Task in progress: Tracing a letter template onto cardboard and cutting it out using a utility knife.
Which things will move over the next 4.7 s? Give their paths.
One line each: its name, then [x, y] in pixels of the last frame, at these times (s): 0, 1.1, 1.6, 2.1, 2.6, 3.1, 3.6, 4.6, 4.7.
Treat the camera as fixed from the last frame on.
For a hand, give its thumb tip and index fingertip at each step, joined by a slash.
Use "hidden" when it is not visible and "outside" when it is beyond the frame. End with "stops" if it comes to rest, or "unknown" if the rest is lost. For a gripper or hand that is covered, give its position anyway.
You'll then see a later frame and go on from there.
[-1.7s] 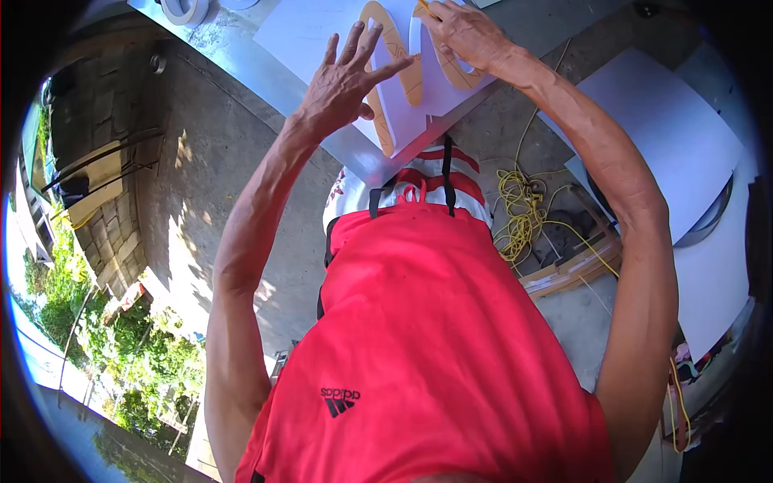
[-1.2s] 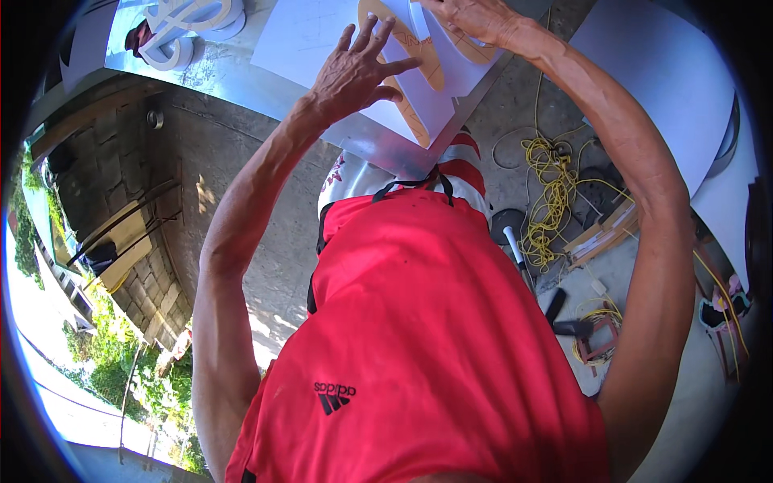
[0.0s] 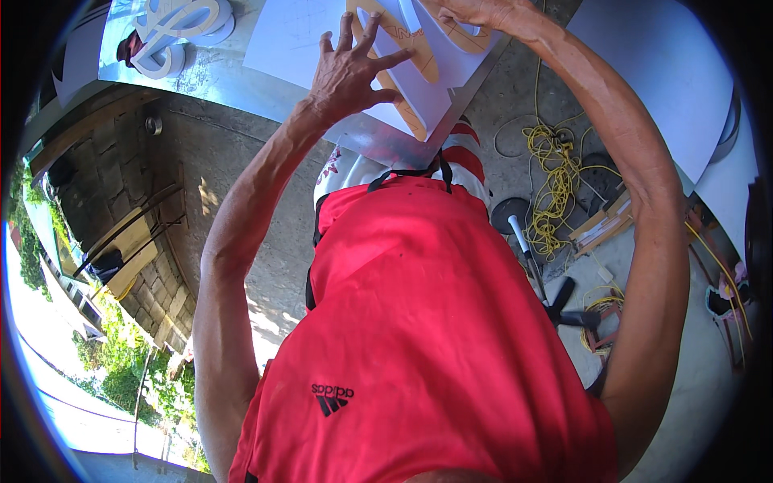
yellow pencil: hidden hidden [426, 117] [432, 128] [437, 139] [427, 143] [436, 138] [446, 102] [432, 88]
right hand: [439, 6]/outside [407, 94]/[408, 78] [440, 139]/[438, 123] [412, 99]/[407, 80] [447, 164]/[444, 144] [428, 166]/[433, 150] [434, 160]/[438, 148] [451, 120]/[454, 110] [430, 103]/[440, 101]

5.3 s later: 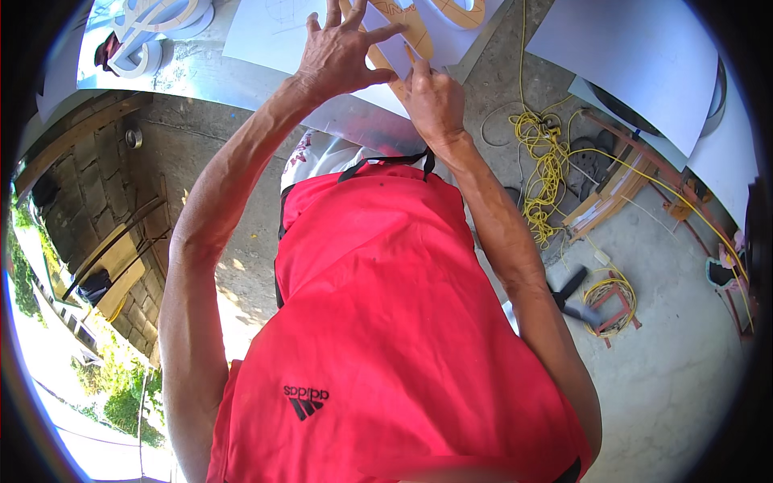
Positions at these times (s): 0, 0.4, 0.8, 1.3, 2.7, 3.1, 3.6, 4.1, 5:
yellow pencil: [411, 56] [456, 69] [429, 19] outside [439, 41] [439, 67] [436, 75] outside outside
right hand: [406, 76]/[417, 63] [461, 86]/[466, 92] [442, 38]/[448, 27] [412, 19]/[420, 10] [450, 63]/[447, 49] [443, 97]/[446, 81] [446, 100]/[448, 89] [425, 24]/[429, 11] [399, 10]/[410, 0]

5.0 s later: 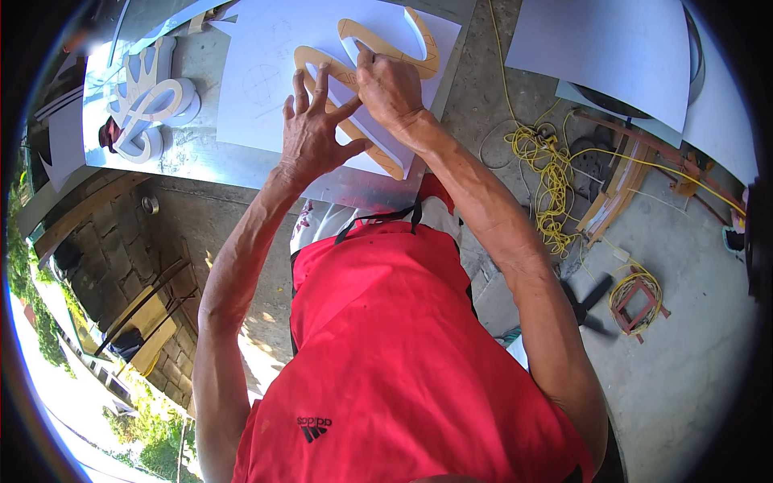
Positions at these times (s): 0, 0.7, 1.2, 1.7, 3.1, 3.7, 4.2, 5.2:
yellow pencil: [359, 46] [437, 90] [376, 59] [381, 61] hidden hidden [386, 140] hidden
left hand: [364, 141]/[361, 97] [366, 143]/[370, 96] [365, 139]/[371, 95] [370, 139]/[370, 96] [367, 132]/[331, 64] [370, 135]/[314, 60] [374, 137]/[317, 58] [370, 133]/[324, 63]
right hand: [362, 74]/[369, 62] [442, 100]/[448, 108] [382, 78]/[388, 76] [387, 80]/[393, 76] [332, 93]/[333, 79] [332, 95]/[333, 87] [405, 155]/[399, 146] [325, 94]/[328, 88]

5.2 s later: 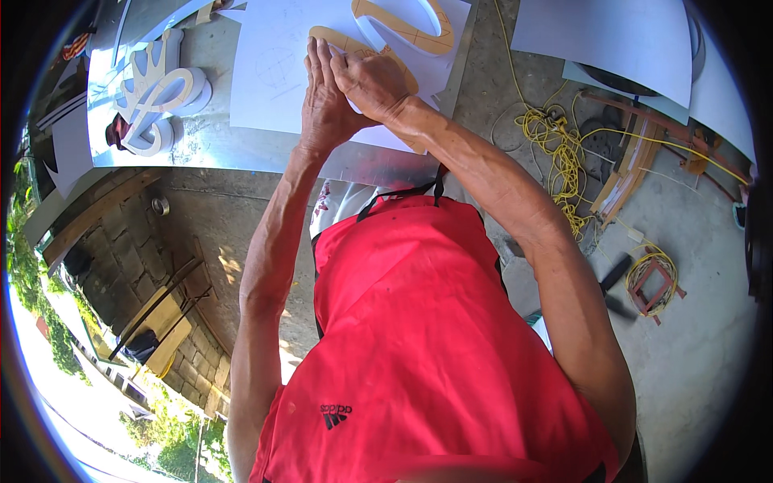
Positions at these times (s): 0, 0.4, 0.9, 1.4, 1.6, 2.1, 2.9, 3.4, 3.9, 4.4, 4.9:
wooden-faced letter M template: [386, 54] [386, 54] [386, 54] [386, 54] [386, 54] [386, 54] [386, 54] [381, 64] outside [610, 23] outside
yellow pencil: hidden hidden [385, 82] [405, 95] [410, 99] [421, 107] outside [406, 7] hidden hidden hidden
left hand: [386, 110]/[337, 42] [387, 111]/[347, 45] [385, 111]/[326, 41] [393, 114]/[331, 40] [388, 110]/[324, 37] [391, 110]/[327, 40] [299, 139]/[262, 153] [283, 143]/[260, 168] [284, 143]/[259, 168] [279, 136]/[258, 156] [293, 133]/[277, 152]
right hand: [340, 73]/[342, 67] [339, 74]/[344, 67] [384, 104]/[386, 100] [414, 110]/[419, 119] [418, 114]/[425, 121] [434, 119]/[440, 123] [452, 35]/[444, 8] [413, 51]/[415, 29] outside [632, 42]/[638, 46] outside

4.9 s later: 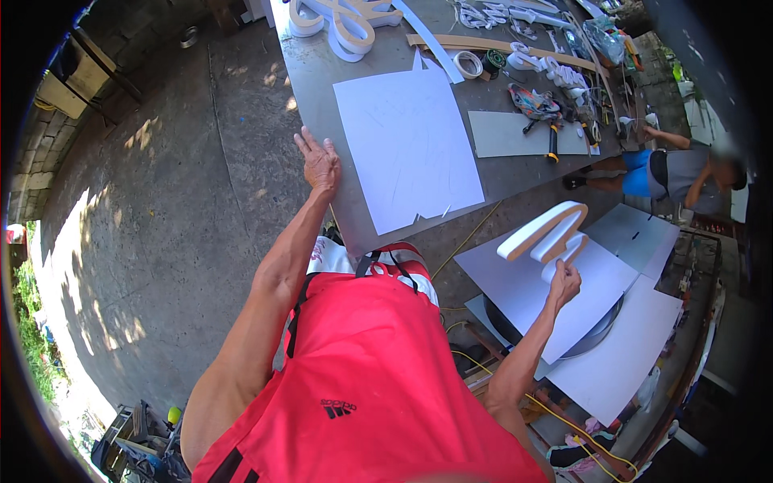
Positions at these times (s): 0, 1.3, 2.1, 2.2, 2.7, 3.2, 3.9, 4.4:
wooden-faced letter M template: [550, 239] [424, 29] stops
yellow pencil: hidden hidden [488, 80] [514, 99] [570, 121] [534, 85] [524, 77] [517, 72]
left hand: [328, 138]/[301, 133] [310, 161]/[296, 168] [305, 163]/[287, 174] [304, 162]/[286, 172] [300, 159]/[286, 172] [294, 162]/[283, 177] unknown
right hand: [560, 260]/[564, 265] [443, 25]/[453, 27] [492, 98]/[492, 90] [516, 115]/[518, 109] [569, 130]/[568, 129] [541, 91]/[540, 88] [553, 105]/[548, 98] [518, 77]/[519, 75]

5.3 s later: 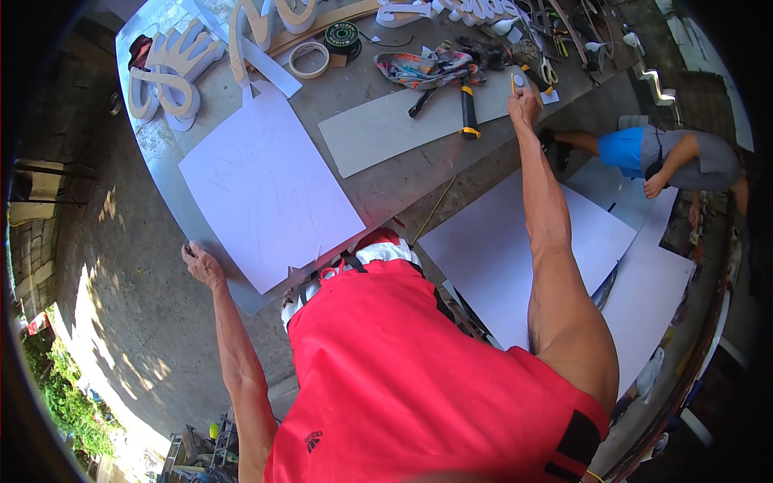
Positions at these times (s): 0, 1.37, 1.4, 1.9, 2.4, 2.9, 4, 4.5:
yellow and black utility knife: [469, 110] [469, 110] [469, 110] [461, 111] [458, 143] [378, 163] [382, 165] [334, 185]
left hand: [191, 241]/[184, 245] [256, 270]/[232, 281] [256, 269]/[232, 281] [260, 269]/[236, 281] [245, 270]/[227, 278] [230, 253]/[219, 254] [237, 248]/[220, 248] [239, 256]/[225, 258]
right hand: [515, 93]/[516, 91] [525, 94]/[522, 88] [525, 93]/[523, 88] [445, 117]/[465, 103] [457, 149]/[452, 141] [376, 173]/[380, 166] [386, 176]/[397, 155] [344, 193]/[348, 180]

